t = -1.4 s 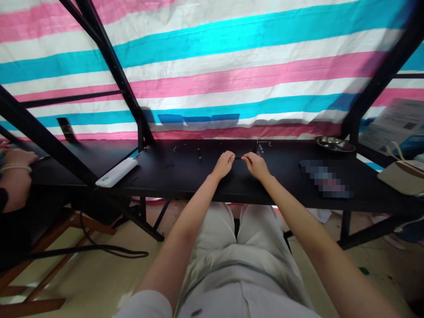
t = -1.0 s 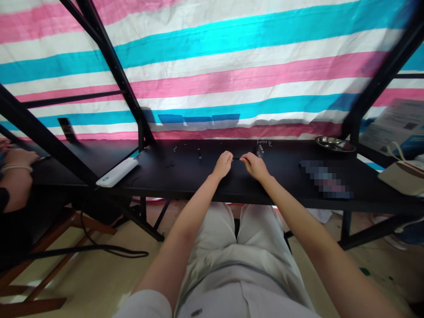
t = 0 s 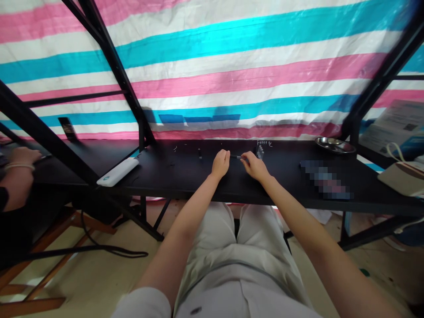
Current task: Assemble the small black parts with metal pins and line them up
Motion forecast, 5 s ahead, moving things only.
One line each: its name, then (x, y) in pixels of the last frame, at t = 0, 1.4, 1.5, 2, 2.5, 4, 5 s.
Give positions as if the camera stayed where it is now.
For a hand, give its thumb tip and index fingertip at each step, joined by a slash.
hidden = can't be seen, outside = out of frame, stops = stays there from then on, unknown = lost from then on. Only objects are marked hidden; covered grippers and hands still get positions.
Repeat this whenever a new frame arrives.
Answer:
black pen-like barrel: (233, 156) (237, 161) (237, 161) (237, 159) (234, 160) (253, 156) (252, 158)
small clear cap: (240, 158) (242, 162) (242, 162) (245, 162) (262, 162) stops
left hand: (229, 152)/(229, 160) (239, 165)/(241, 161) (239, 164)/(241, 161) (238, 162)/(238, 161) (237, 164)/(235, 163) (254, 160)/(252, 160) (206, 157)/(195, 152)
right hand: (242, 160)/(240, 157) (241, 165)/(242, 166) (242, 165)/(243, 166) (244, 164)/(246, 164) (261, 163)/(263, 164) (266, 163)/(266, 163) (270, 159)/(269, 157)

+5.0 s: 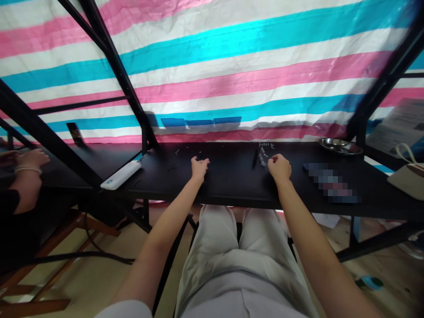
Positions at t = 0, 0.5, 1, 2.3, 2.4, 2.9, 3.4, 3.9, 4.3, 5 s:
black pen-like barrel: (201, 155) (201, 154) (227, 153) (235, 163) (234, 163) (234, 162) (233, 161) (230, 159) (237, 165) (252, 162)
small clear cap: hidden hidden (232, 156) (241, 166) (240, 166) (240, 166) (240, 163) (240, 164) (273, 154) (269, 163)
left hand: (208, 159)/(197, 155) (204, 155)/(200, 153) (230, 154)/(229, 154) (235, 160)/(235, 161) (235, 160)/(235, 161) (234, 158)/(233, 160) (233, 158)/(232, 160) (233, 157)/(230, 160) (242, 168)/(240, 166) (255, 165)/(253, 165)
right hand: (273, 161)/(272, 159) (272, 161)/(271, 160) (266, 156)/(263, 153) (241, 167)/(242, 166) (241, 167)/(242, 167) (241, 167)/(242, 167) (243, 167)/(242, 165) (243, 167)/(242, 166) (271, 152)/(270, 152) (267, 165)/(268, 166)

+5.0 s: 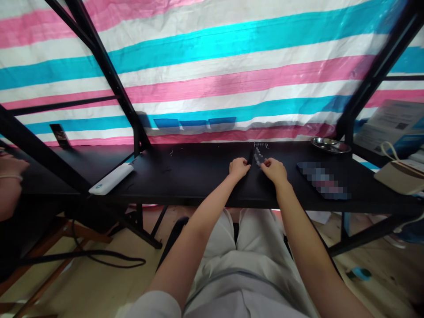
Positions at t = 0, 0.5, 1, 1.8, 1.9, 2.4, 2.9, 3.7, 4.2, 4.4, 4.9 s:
black pen-like barrel: (248, 163) (247, 163) (246, 163) (243, 161) (241, 160) (244, 160) (246, 162) (242, 164) (236, 168) (236, 167) (233, 164)
small clear cap: (264, 163) (260, 168) (260, 168) (259, 167) (256, 168) (250, 164) (250, 165) (246, 167) (241, 171) (241, 169) (237, 167)
left hand: (250, 166)/(249, 165) (250, 167)/(246, 166) (247, 165)/(247, 159) (244, 163)/(243, 162) (243, 161)/(241, 160) (241, 158)/(241, 157) (243, 157)/(245, 156) (239, 162)/(241, 163) (233, 166)/(235, 167) (233, 165)/(235, 163) (237, 166)/(233, 167)
right hand: (262, 165)/(264, 166) (260, 168)/(262, 168) (259, 169)/(262, 168) (258, 169)/(260, 169) (256, 170)/(257, 170) (251, 170)/(251, 170) (249, 170)/(249, 168) (244, 169)/(246, 169) (240, 172)/(243, 172) (239, 171)/(243, 171) (238, 172)/(237, 171)

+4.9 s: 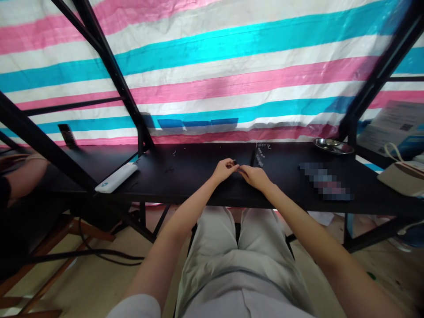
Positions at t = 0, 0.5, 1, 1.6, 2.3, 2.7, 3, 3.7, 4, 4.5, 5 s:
black pen-like barrel: (252, 160) (252, 160) (252, 160) (252, 160) (252, 160) (248, 162) (230, 162) (223, 161) (224, 161) (226, 161) (230, 162)
small clear cap: (261, 163) (261, 163) (261, 163) (261, 163) (262, 164) (261, 164) (262, 164) (235, 161) stops
black pen-like barrel: (235, 163) (203, 155) (199, 157) stops
small clear cap: (239, 166) hidden hidden hidden (200, 163) stops
left hand: (240, 166)/(236, 167) (205, 159)/(203, 160) (202, 163)/(199, 163) (205, 157)/(203, 153) (251, 168)/(255, 156) (247, 164)/(247, 162) (230, 163)/(230, 162) (224, 163)/(224, 162) (224, 162)/(224, 161) (226, 162)/(226, 159) (230, 165)/(232, 158)
right hand: (241, 172)/(240, 170) (242, 171)/(239, 170) (253, 163)/(250, 160) (271, 165)/(271, 161) (261, 167)/(265, 167) (261, 166)/(264, 165) (262, 165)/(263, 166) (236, 168)/(237, 167) stops

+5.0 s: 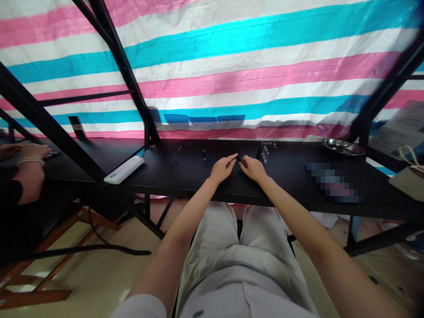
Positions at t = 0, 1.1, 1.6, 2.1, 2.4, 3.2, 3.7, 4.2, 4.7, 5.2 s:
black pen-like barrel: (236, 159) (235, 161) (235, 162) (210, 156) stops
small clear cap: (240, 161) (238, 164) (237, 164) hidden hidden hidden hidden hidden (210, 159) (210, 159)
left hand: (235, 162)/(237, 155) (237, 165)/(236, 164) (237, 166)/(236, 165) (214, 159)/(212, 160) (212, 159)/(210, 159) (210, 158)/(208, 158) (211, 159)/(209, 159) (214, 155)/(211, 159) (252, 163)/(256, 153) (256, 160)/(257, 158)
right hand: (240, 164)/(241, 163) (238, 167)/(240, 166) (237, 168)/(237, 168) (237, 169)/(236, 166) (237, 169)/(236, 166) (237, 169)/(236, 167) (238, 167)/(238, 166) (279, 152)/(275, 154) (264, 164)/(267, 163) (264, 162)/(267, 163)

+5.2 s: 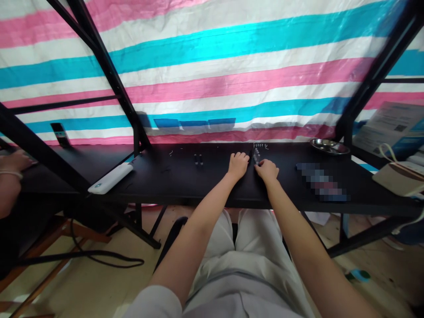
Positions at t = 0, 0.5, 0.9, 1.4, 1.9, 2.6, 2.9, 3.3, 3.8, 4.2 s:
black pen-like barrel: (250, 157) (235, 161) (226, 161) (227, 161) (226, 160) (231, 162) (231, 161) (234, 164) (229, 164) (195, 161)
small clear cap: (256, 163) (256, 162) (257, 163) (255, 163) (255, 162) (241, 161) (242, 160) (241, 163) (234, 165) hidden
left hand: (248, 163)/(248, 161) (235, 163)/(235, 162) (224, 162)/(225, 161) (225, 163)/(225, 162) (225, 163)/(225, 162) (228, 164)/(227, 162) (228, 162)/(228, 161) (232, 165)/(232, 164) (230, 162)/(229, 162) (187, 156)/(194, 159)
right hand: (256, 165)/(259, 165) (256, 165)/(258, 165) (257, 166)/(257, 167) (254, 165)/(258, 165) (254, 165)/(256, 165) (245, 156)/(248, 157) (247, 155)/(249, 156) (240, 160)/(242, 160) (233, 169)/(233, 166) (215, 164)/(218, 166)

